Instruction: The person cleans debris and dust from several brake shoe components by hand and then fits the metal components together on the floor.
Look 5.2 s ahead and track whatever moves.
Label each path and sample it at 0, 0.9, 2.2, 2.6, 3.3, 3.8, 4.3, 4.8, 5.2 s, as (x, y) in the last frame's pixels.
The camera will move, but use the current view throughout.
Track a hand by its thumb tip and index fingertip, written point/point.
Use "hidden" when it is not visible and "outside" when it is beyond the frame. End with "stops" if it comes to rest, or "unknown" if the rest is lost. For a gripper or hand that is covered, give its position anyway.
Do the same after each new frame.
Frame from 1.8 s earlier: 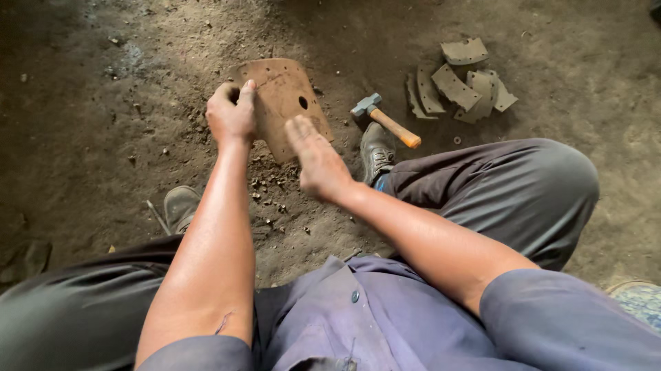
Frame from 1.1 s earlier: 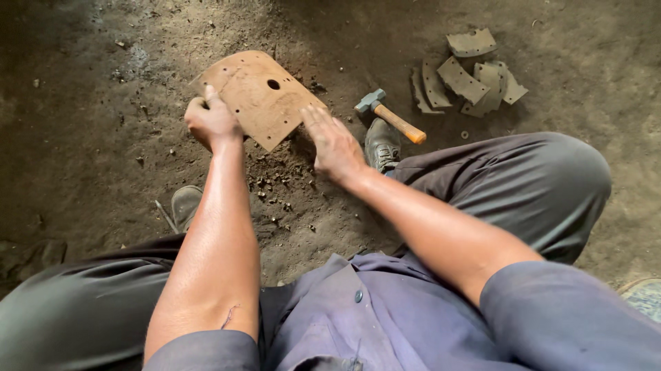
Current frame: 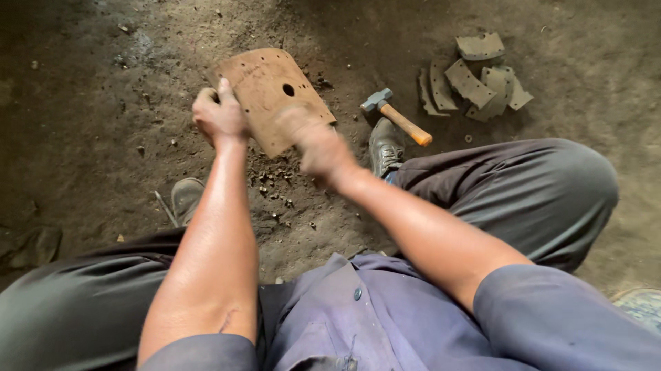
right hand: (310, 143)/(282, 119) (321, 125)/(314, 99) (292, 135)/(295, 107) (281, 136)/(299, 107) (302, 163)/(308, 109) (329, 144)/(321, 108) (321, 143)/(301, 107) (314, 158)/(289, 127) (312, 160)/(294, 124)

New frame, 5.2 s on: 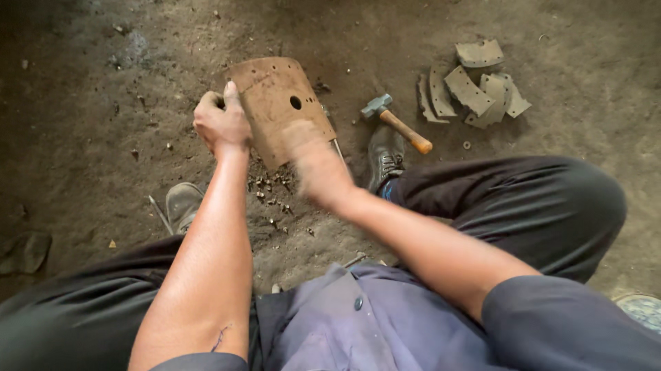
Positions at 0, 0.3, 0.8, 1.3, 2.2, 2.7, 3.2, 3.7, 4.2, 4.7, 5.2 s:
small gray piece of sandpaper: hidden hidden hidden (295, 148) (278, 135) (271, 124) (268, 129) (286, 148) (289, 157) (281, 140) (302, 117)
right hand: (312, 170)/(294, 134) (328, 154)/(321, 117) (311, 169)/(300, 132) (301, 184)/(285, 154) (290, 174)/(265, 145) (281, 172)/(253, 134) (281, 175)/(252, 135) (302, 186)/(272, 155) (302, 195)/(274, 165) (299, 179)/(271, 146) (307, 155)/(285, 119)

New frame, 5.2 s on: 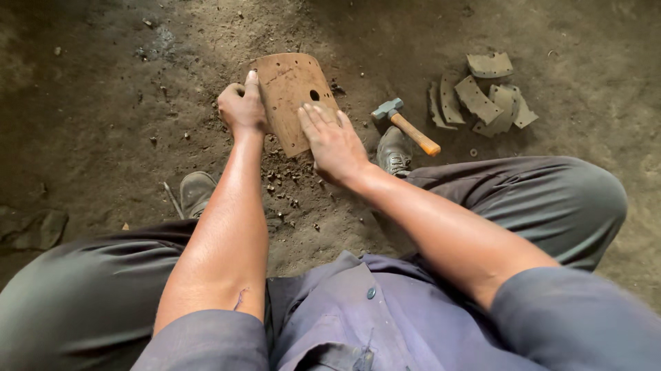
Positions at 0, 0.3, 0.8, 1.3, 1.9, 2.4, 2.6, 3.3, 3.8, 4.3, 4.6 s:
small gray piece of sandpaper: (320, 108) (319, 107) (316, 105) hidden hidden hidden hidden (324, 139) hidden hidden hidden
right hand: (322, 145)/(304, 109) (326, 154)/(305, 119) (321, 144)/(301, 106) (325, 155)/(309, 120) (329, 144)/(310, 110) (319, 139)/(306, 108) (328, 165)/(308, 132) (331, 167)/(311, 134) (326, 142)/(310, 107) (324, 131)/(314, 101) (323, 132)/(311, 102)

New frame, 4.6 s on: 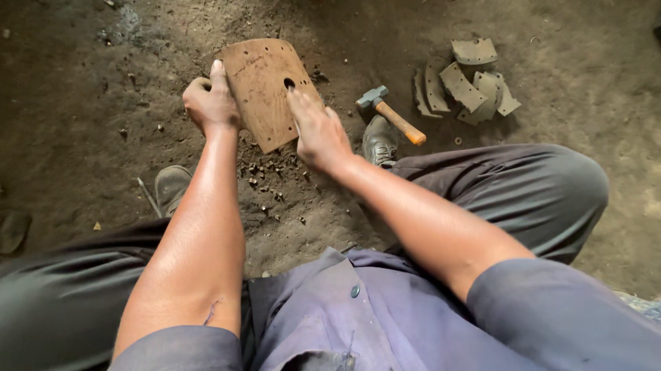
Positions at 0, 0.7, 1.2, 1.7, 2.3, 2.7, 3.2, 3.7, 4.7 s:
small gray piece of sandpaper: hidden hidden hidden (308, 128) (305, 91) (306, 105) (308, 123) hidden hidden
right hand: (307, 126)/(294, 93) (316, 137)/(297, 101) (309, 126)/(296, 94) (315, 150)/(299, 123) (307, 112)/(292, 83) (313, 125)/(303, 96) (315, 147)/(298, 116) (315, 154)/(300, 115) (318, 122)/(308, 86)

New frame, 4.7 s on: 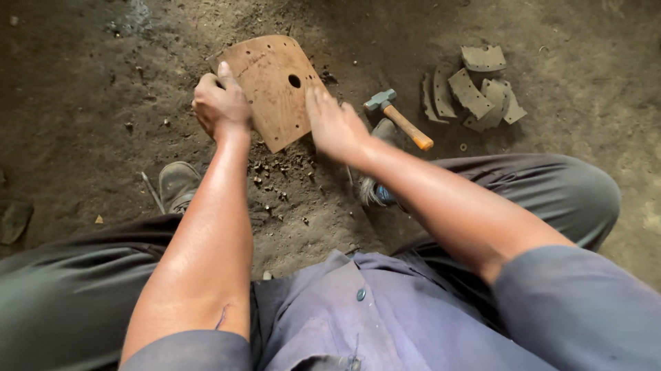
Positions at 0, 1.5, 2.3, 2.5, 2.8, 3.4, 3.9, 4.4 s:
left hand: (221, 63)/(227, 89) (265, 73)/(220, 81) (267, 75)/(224, 82) (266, 77)/(224, 83) (266, 76)/(223, 83) (271, 73)/(224, 78) stops
right hand: (325, 124)/(316, 88) (318, 118)/(307, 84) (319, 134)/(309, 102) (310, 129)/(303, 95) (317, 143)/(305, 107) (317, 118)/(314, 90) (320, 147)/(310, 116) (315, 133)/(314, 111)

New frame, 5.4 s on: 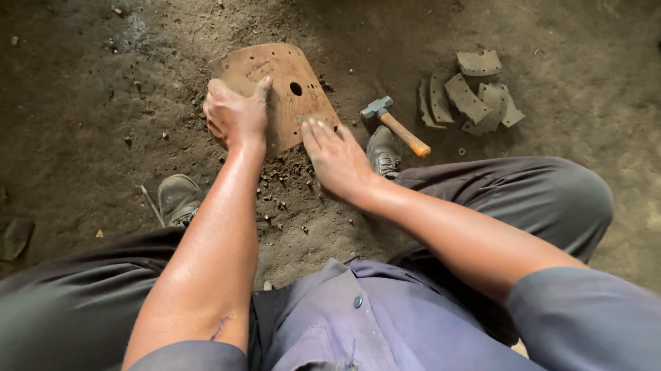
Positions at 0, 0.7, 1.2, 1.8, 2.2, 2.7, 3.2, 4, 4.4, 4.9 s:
right hand: (321, 153)/(308, 122) (323, 146)/(313, 119) (330, 127)/(314, 99) (321, 150)/(308, 124) (321, 151)/(306, 125) (322, 125)/(316, 99) (319, 135)/(312, 110) (319, 142)/(308, 119) (314, 147)/(304, 124) (310, 128)/(298, 106)

